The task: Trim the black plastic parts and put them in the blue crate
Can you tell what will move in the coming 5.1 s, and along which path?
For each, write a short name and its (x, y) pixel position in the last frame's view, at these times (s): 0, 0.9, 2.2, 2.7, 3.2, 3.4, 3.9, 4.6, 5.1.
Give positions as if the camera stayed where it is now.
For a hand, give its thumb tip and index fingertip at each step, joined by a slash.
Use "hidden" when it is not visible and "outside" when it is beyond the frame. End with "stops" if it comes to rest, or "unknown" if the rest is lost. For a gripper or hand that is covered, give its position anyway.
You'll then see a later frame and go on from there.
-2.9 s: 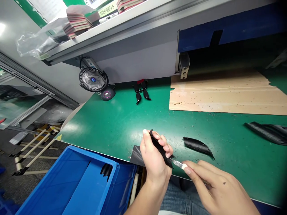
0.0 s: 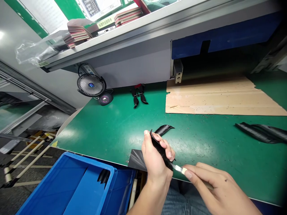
craft knife with a pale handle: (183, 171) (208, 171) (201, 174) (199, 164) (184, 166) (185, 167) (185, 167) (186, 165) (187, 167)
small curved black plastic part: (161, 151) (162, 151) (165, 129) stops
long curved black plastic part: (257, 133) (257, 133) (188, 157) (171, 152) (165, 154) (165, 156) (166, 158) stops
left hand: (147, 131)/(158, 140) (154, 136)/(157, 137) (194, 128)/(194, 132) (155, 130)/(162, 145) (147, 134)/(151, 152) (148, 136)/(152, 153) stops
right hand: (189, 177)/(191, 188) (194, 172)/(197, 162) (210, 172)/(195, 171) (192, 167)/(187, 155) (187, 173)/(178, 163) (188, 174)/(184, 181) (188, 171)/(185, 179) (191, 171)/(187, 175) (192, 175)/(190, 185)

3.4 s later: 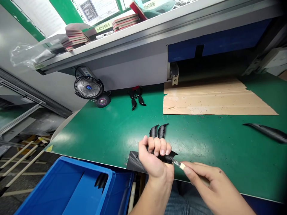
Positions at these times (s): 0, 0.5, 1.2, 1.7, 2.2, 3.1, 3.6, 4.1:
craft knife with a pale handle: (183, 167) (183, 167) (184, 165) (185, 167) (185, 165) (207, 168) hidden hidden
long curved black plastic part: (163, 156) (165, 158) (168, 158) (166, 157) (167, 157) (166, 155) (149, 140) (170, 145)
left hand: (146, 137)/(150, 154) (146, 138)/(150, 157) (148, 138)/(151, 157) (147, 137)/(150, 156) (147, 139)/(151, 158) (149, 135)/(151, 153) (139, 129)/(140, 142) (155, 131)/(160, 140)
right hand: (186, 173)/(183, 180) (186, 171)/(183, 179) (188, 171)/(185, 175) (189, 174)/(188, 184) (190, 172)/(183, 170) (195, 167)/(197, 160) unknown

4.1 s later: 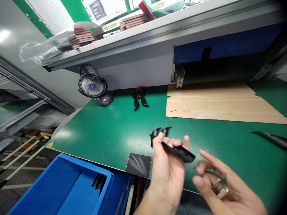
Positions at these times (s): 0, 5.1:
long curved black plastic part: (178, 152) (184, 158)
left hand: (159, 134)/(164, 145) (174, 142)/(181, 155)

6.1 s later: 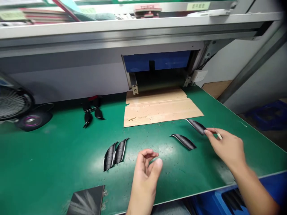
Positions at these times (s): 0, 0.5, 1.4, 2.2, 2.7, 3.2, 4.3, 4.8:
craft knife with a pale handle: (218, 134) (202, 152) outside (157, 207) hidden hidden hidden hidden
small curved black plastic part: (121, 152) (121, 152) (121, 152) (121, 152) (121, 152) (138, 195) (99, 199) outside
long curved black plastic part: (197, 126) (116, 191) (131, 190) (139, 178) (166, 155) (185, 138) stops
left hand: (161, 156)/(153, 150) (63, 191)/outside (64, 201)/outside (92, 178)/(93, 200) (125, 184)/(122, 176) outside outside/(36, 211) outside
right hand: (205, 131)/(207, 132) outside/(127, 205) outside/(116, 206) (136, 210)/(137, 199) unknown

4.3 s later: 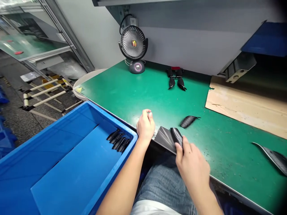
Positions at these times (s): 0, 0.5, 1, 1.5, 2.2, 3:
small curved black plastic part: (188, 121) (188, 121) (188, 121) (188, 121) (188, 121) (196, 121)
small curved black plastic part: (177, 137) (186, 156) (167, 136) (178, 140) (167, 130) (217, 137)
left hand: (151, 115)/(151, 113) (151, 118)/(151, 113) (151, 117)/(150, 113) (152, 117)/(151, 113) (153, 117)/(152, 114) (214, 123)/(209, 127)
right hand: (183, 153)/(189, 144) (183, 155)/(187, 142) (182, 153)/(179, 140) (185, 148)/(185, 138) (181, 147)/(180, 136) (232, 145)/(219, 137)

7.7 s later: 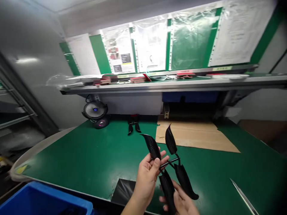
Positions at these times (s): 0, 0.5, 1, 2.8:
black plastic runner with molded parts: (170, 162) (179, 167) (163, 169) (171, 184)
long curved black plastic part: (167, 189) (186, 195) (201, 200) (215, 158)
long curved black plastic part: (185, 181) (198, 198) (171, 201) (207, 160)
small curved black plastic part: (170, 140) (181, 143) (170, 148) (182, 203)
left hand: (159, 157)/(159, 149) (170, 161)/(176, 166) (158, 158)/(160, 167) (162, 178)/(163, 185)

